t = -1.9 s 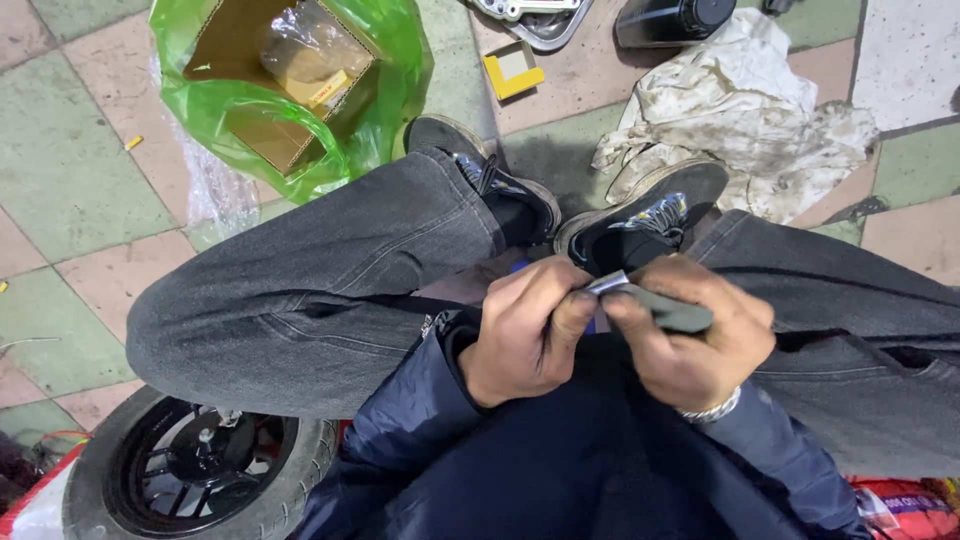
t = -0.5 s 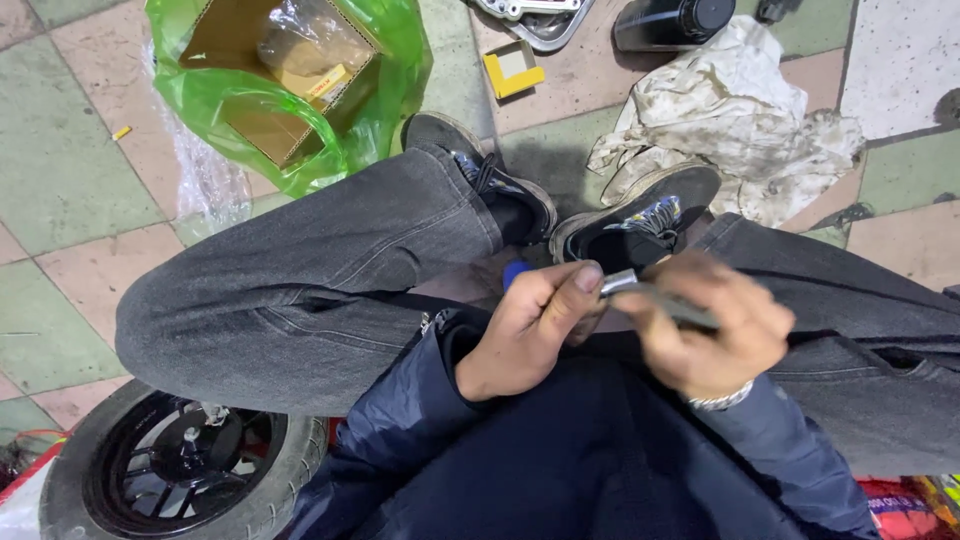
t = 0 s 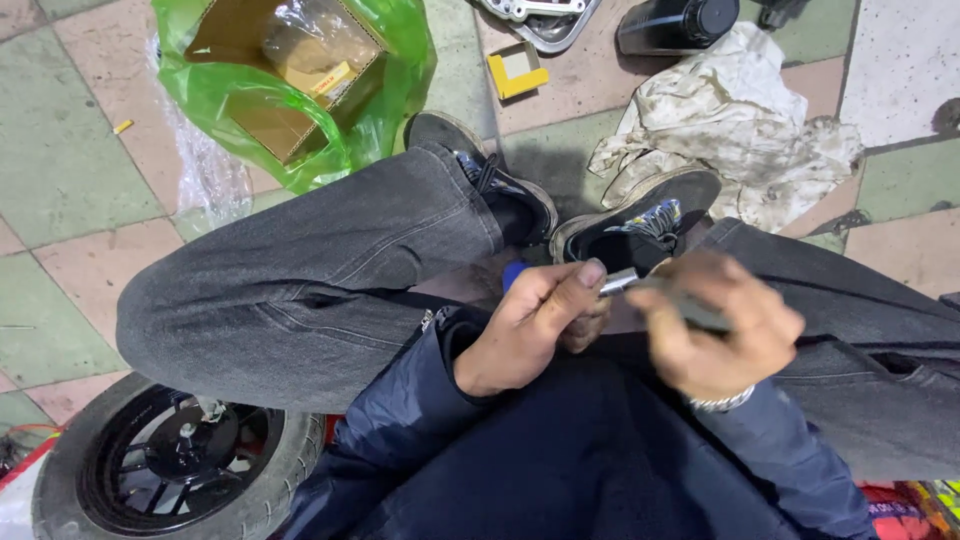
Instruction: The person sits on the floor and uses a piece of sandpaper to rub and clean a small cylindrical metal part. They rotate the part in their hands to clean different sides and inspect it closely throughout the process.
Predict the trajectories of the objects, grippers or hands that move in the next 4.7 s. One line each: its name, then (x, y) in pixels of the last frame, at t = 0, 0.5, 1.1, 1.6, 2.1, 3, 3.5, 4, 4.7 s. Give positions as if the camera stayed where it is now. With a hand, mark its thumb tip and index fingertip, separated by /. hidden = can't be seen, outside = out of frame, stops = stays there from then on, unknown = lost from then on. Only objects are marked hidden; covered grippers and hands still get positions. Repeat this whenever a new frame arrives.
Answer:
small shiny metal cylinder: (615, 280) (618, 286) (589, 264) (617, 265) (666, 282) (672, 286) (639, 256) (632, 247) (445, 347)
dark gray piece of sandpaper: (687, 305) (677, 313) (730, 248) (735, 265) (796, 304) (767, 316) (726, 284) (716, 281) (673, 278)
left hand: (590, 275)/(581, 318) (598, 285)/(590, 328) (566, 241)/(546, 301) (591, 248)/(589, 310) (678, 313)/(671, 266) (670, 321)/(685, 275) (635, 275)/(638, 238) (645, 271)/(636, 223) (436, 370)/(420, 352)
right hand: (632, 281)/(672, 276) (621, 295)/(659, 282) (669, 247)/(735, 198) (637, 272)/(677, 201) (696, 291)/(750, 227) (681, 304)/(746, 253) (650, 283)/(704, 234) (648, 263)/(686, 246) (615, 274)/(633, 245)

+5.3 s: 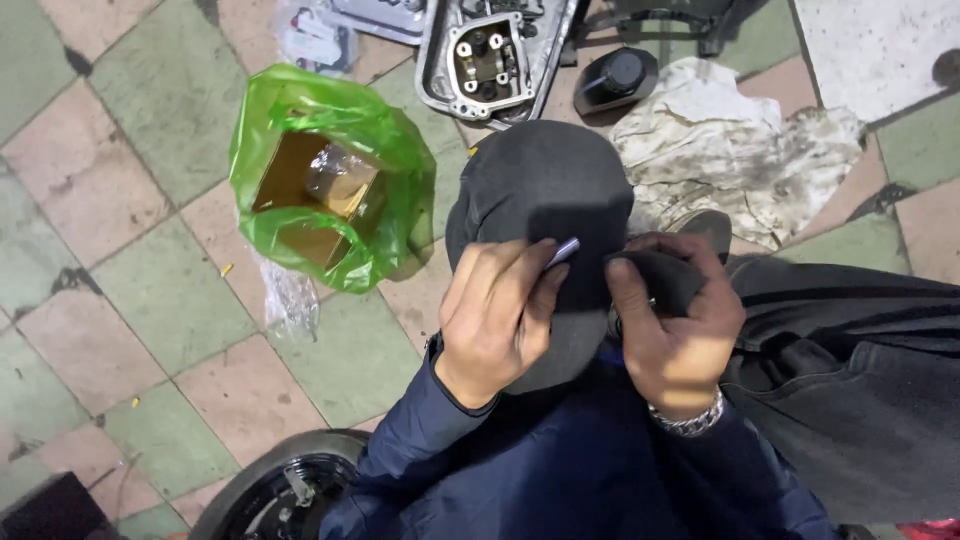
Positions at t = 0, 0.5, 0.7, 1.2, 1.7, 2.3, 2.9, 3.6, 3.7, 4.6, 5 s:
dark gray piece of sandpaper: (663, 282) (637, 279) (635, 277) (635, 281) (630, 283) (657, 263) (628, 275) (626, 274) (620, 268) (657, 253) (634, 275)
left hand: (559, 266)/(553, 245) (575, 265)/(566, 259) (569, 270)/(564, 258) (570, 272)/(562, 260) (568, 271)/(557, 261) (564, 272)/(556, 263) (567, 275)/(558, 262) (567, 266)/(555, 259) (565, 268)/(555, 261) (563, 268)/(552, 266) (567, 273)/(553, 271)
right hand: (615, 270)/(638, 249) (590, 258)/(620, 253) (587, 254)/(616, 254) (583, 260)/(620, 262) (580, 258)/(615, 259) (613, 251)/(634, 245) (574, 255)/(614, 255) (574, 253)/(609, 251) (574, 249)/(604, 243) (609, 244)/(623, 234) (576, 269)/(613, 260)

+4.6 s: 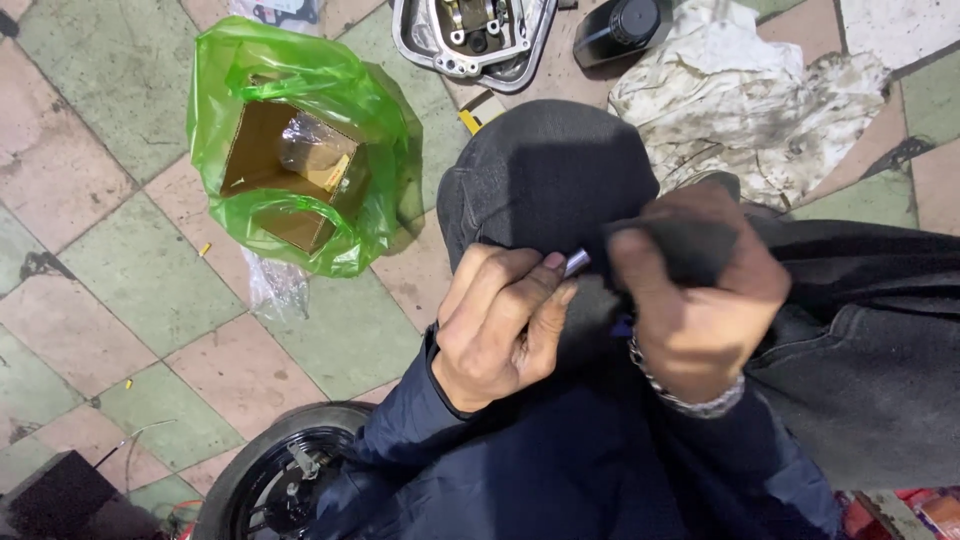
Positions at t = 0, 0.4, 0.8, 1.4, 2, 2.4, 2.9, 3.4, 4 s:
dark gray piece of sandpaper: (678, 251) (652, 276) (643, 268) (647, 267) (647, 272) (670, 259) (648, 278) (656, 279) (650, 268)
right hand: (621, 240)/(638, 231) (585, 272)/(626, 258) (583, 258)/(623, 246) (597, 252)/(624, 241) (599, 255)/(635, 250) (617, 253)/(641, 241) (585, 260)/(631, 251) (606, 264)/(640, 253) (596, 243)/(627, 242)

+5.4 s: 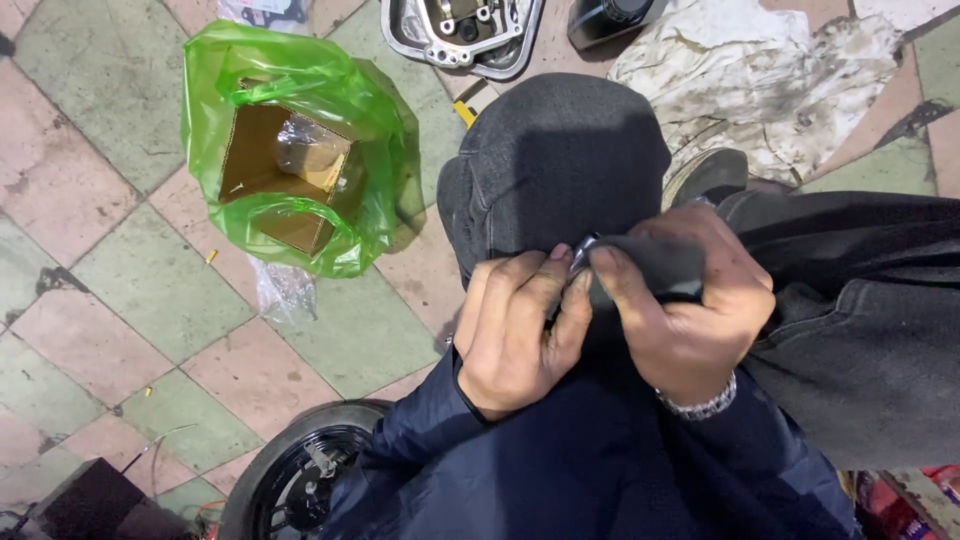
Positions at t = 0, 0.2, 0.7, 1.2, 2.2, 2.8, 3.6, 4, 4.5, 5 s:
left hand: (583, 269)/(561, 260) (588, 293)/(558, 268) (587, 294)/(570, 240) (579, 293)/(568, 243) (570, 288)/(556, 250) (571, 287)/(560, 246) (574, 290)/(562, 249) (578, 293)/(565, 248) stops
right hand: (594, 254)/(630, 249) (591, 240)/(629, 229) (592, 246)/(627, 231) (576, 252)/(632, 238) (581, 249)/(627, 238) (577, 261)/(624, 243) (589, 261)/(631, 246) (591, 254)/(631, 243) (588, 261)/(632, 249) (589, 266)/(630, 256)

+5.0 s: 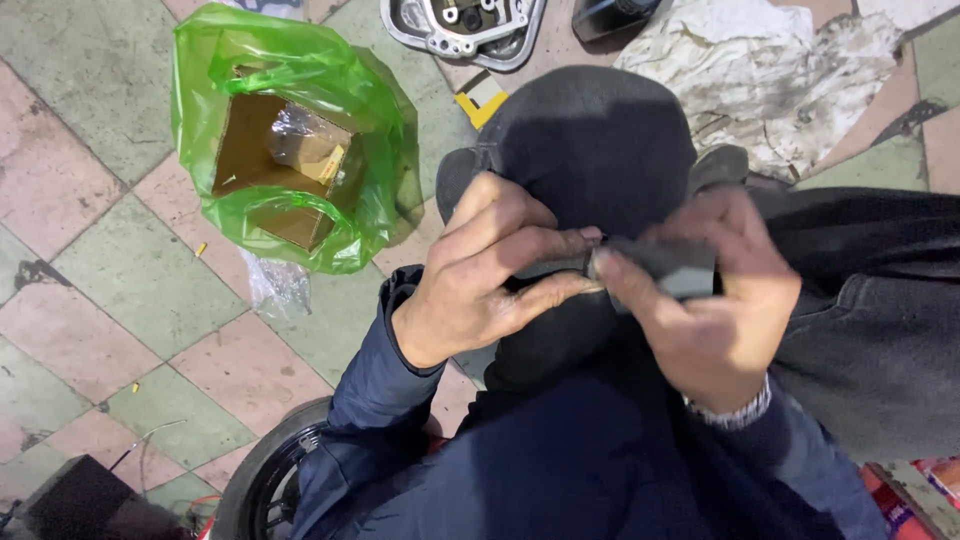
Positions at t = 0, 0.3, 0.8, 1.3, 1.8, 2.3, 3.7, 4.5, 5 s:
small shiny metal cylinder: (593, 262) (591, 262) (598, 257) (602, 262) (539, 257) (419, 326) (438, 264) (437, 266) (444, 262)
dark gray piece of sandpaper: (663, 268) (661, 265) (669, 255) (672, 253) (770, 177) (488, 270) (543, 235) (550, 241) (529, 240)
left hand: (597, 287)/(588, 237) (596, 285)/(587, 236) (599, 279)/(588, 233) (602, 285)/(584, 242) (549, 294)/(511, 234) (435, 351)/(373, 328) (429, 290)/(417, 252) (417, 288)/(413, 251) (435, 287)/(420, 247)
right hand: (606, 263)/(649, 253) (598, 257)/(644, 241) (611, 249)/(653, 232) (611, 243)/(650, 246) (682, 178)/(760, 133) (457, 337)/(415, 280) (471, 292)/(463, 250) (463, 291)/(464, 242) (452, 287)/(462, 240)

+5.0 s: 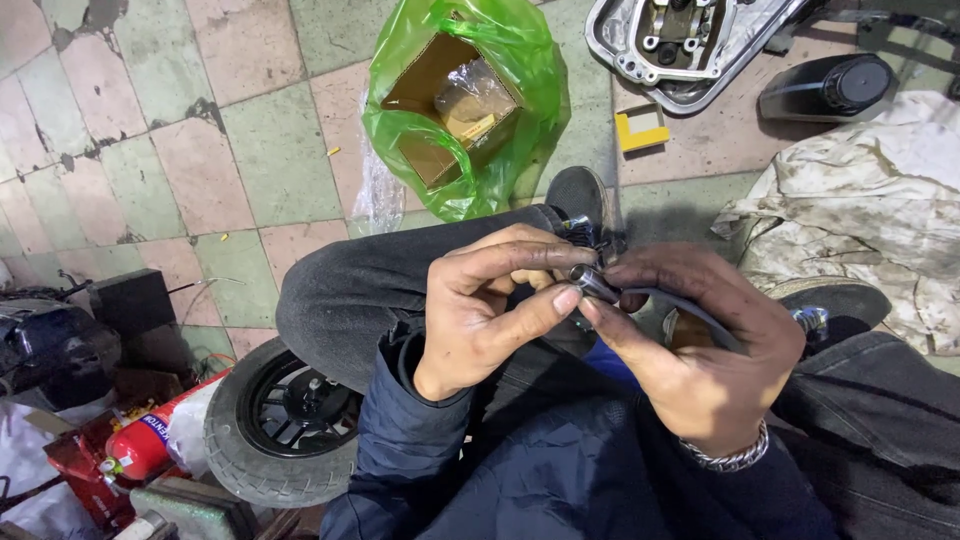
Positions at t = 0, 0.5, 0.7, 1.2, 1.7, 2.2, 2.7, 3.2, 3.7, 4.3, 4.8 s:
small shiny metal cylinder: (594, 285) (582, 272) (583, 271) (585, 276) (581, 273) (582, 281) (581, 278) (588, 278) (590, 260) (573, 265) outside
dark gray piece of sandpaper: (687, 307) (696, 307) (695, 300) (688, 297) (676, 298) (666, 299) (667, 299) (682, 298) (681, 286) (666, 317) outside
left hand: (574, 301)/(581, 261) (555, 287)/(562, 244) (557, 289)/(560, 248) (563, 295)/(553, 269) (562, 291)/(546, 276) (562, 286)/(546, 289) (560, 283)/(544, 293) (568, 286)/(552, 288) (583, 291)/(578, 239) (561, 288)/(549, 211) outside/(941, 528)
right hand: (585, 309)/(623, 275) (595, 305)/(618, 262) (595, 304)/(618, 263) (594, 303)/(617, 259) (594, 296)/(613, 261) (584, 304)/(610, 263) (598, 298)/(608, 259) (594, 301)/(617, 265) (611, 283)/(625, 248) (639, 321)/(659, 288) outside

